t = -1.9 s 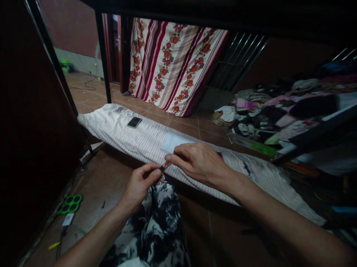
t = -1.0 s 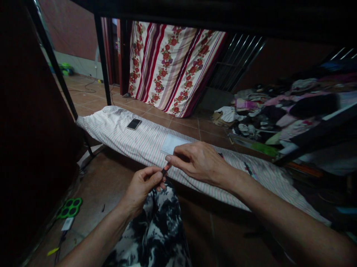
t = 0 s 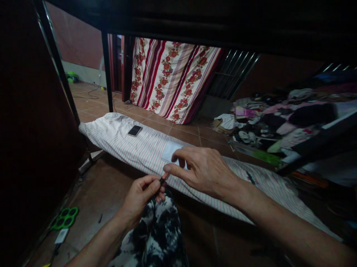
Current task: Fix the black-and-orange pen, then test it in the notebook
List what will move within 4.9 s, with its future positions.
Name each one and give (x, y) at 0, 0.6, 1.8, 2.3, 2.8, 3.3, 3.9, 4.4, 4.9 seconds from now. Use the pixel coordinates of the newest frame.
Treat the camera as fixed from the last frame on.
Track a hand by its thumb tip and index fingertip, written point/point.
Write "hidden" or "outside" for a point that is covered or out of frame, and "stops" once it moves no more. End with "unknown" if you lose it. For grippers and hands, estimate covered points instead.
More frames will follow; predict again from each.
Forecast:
right hand: (166, 166)/(173, 163) (159, 166)/(175, 173) (168, 164)/(158, 158) (165, 164)/(176, 172) (168, 166)/(162, 163) (162, 167)/(157, 154) (161, 166)/(175, 173) (165, 170)/(166, 171) (168, 160)/(160, 150)

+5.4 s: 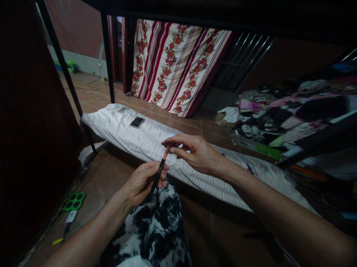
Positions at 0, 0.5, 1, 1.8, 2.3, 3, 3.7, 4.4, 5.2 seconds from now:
black-and-orange pen: (161, 167) (163, 168) (163, 167) (164, 164) (164, 165) (163, 167) (163, 165) (163, 171) (161, 175)
left hand: (164, 165)/(168, 170) (166, 166)/(170, 170) (167, 166)/(170, 169) (167, 167)/(170, 166) (167, 166)/(170, 167) (167, 168)/(169, 171) (168, 170)/(168, 164) (167, 173)/(170, 176) (164, 172)/(166, 183)
right hand: (170, 149)/(161, 145) (172, 150)/(167, 148) (171, 151)/(166, 151) (173, 149)/(166, 146) (173, 152)/(169, 152) (170, 156)/(168, 157) (173, 155)/(170, 156) (172, 162)/(170, 163) (171, 165)/(168, 165)

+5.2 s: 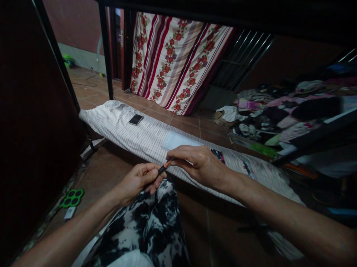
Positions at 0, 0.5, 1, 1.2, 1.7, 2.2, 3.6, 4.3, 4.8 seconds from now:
black-and-orange pen: (160, 171) (160, 167) (161, 169) (161, 173) (163, 169) (162, 178) (166, 179) (168, 156) (163, 156)
left hand: (164, 169)/(165, 179) (164, 170)/(162, 169) (166, 168)/(162, 179) (167, 169)/(161, 184) (167, 171)/(165, 172) (167, 171)/(164, 187) (170, 175)/(168, 177) (172, 154)/(174, 155) (165, 148)/(170, 147)
right hand: (170, 162)/(168, 162) (171, 160)/(168, 157) (171, 162)/(168, 162) (172, 164)/(167, 163) (173, 163)/(171, 163) (173, 166)/(169, 168) (175, 171)/(172, 172) (174, 145)/(171, 138) (168, 135)/(163, 132)

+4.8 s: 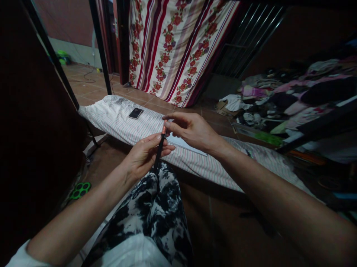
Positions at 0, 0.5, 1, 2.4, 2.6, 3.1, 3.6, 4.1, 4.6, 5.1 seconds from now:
black-and-orange pen: (161, 146) (164, 143) (170, 143) (169, 148) (168, 148) (169, 147) (168, 148) (167, 149) (167, 153) (167, 152)
left hand: (162, 138)/(168, 136) (165, 136)/(171, 137) (174, 147)/(179, 144) (170, 152)/(179, 150) (169, 153)/(178, 150) (174, 151)/(178, 154) (175, 151)/(174, 159) (175, 152)/(174, 160) (172, 156)/(174, 161) (175, 155)/(174, 165)
right hand: (164, 124)/(160, 122) (169, 123)/(168, 123) (176, 124)/(172, 122) (170, 128)/(168, 123) (170, 129)/(169, 124) (170, 131)/(170, 125) (169, 135)/(173, 130) (167, 135)/(167, 129) (167, 137)/(165, 135) (163, 138)/(169, 139)

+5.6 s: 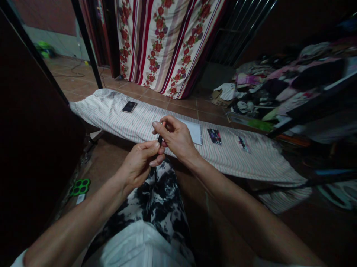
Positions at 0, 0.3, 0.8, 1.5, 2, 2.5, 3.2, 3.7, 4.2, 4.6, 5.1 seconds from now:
black-and-orange pen: (160, 142) (159, 144) (157, 146) (156, 152) (159, 160) (166, 156) (163, 151) (160, 152) (155, 158) (161, 156) (158, 152)
left hand: (166, 146)/(164, 151) (160, 148)/(164, 146) (158, 146)/(163, 144) (161, 145)/(160, 150) (169, 159)/(167, 162) (173, 158)/(170, 157) (166, 153)/(166, 146) (165, 156)/(165, 152) (160, 166)/(160, 151) (161, 163)/(168, 154) (161, 156)/(162, 152)
right hand: (153, 124)/(159, 130) (153, 124)/(152, 128) (156, 123)/(152, 126) (154, 135)/(152, 140) (160, 139)/(159, 143) (167, 141)/(165, 143) (171, 139)/(166, 141) (166, 148)/(162, 149) (163, 150)/(173, 165) (162, 142)/(176, 160) (166, 150)/(168, 151)

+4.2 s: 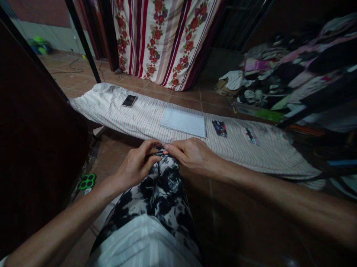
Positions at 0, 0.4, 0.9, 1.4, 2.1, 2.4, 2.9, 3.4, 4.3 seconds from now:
black-and-orange pen: (156, 154) (163, 150) (159, 147) (159, 154) (162, 144) (166, 140) (166, 146) (166, 155) (161, 151)
left hand: (161, 161)/(161, 146) (163, 159)/(170, 148) (162, 151)/(163, 147) (158, 156)/(160, 156) (164, 147)/(165, 147) (159, 144)/(166, 153) (166, 150)/(173, 159) (164, 161)/(167, 170) (162, 157)/(163, 166)
right hand: (165, 145)/(175, 160) (163, 136)/(179, 155) (168, 145)/(170, 146) (170, 146)/(177, 158) (170, 144)/(168, 145) (180, 129)/(178, 134) (175, 129)/(171, 131) (176, 148)/(176, 150) (168, 138)/(165, 131)

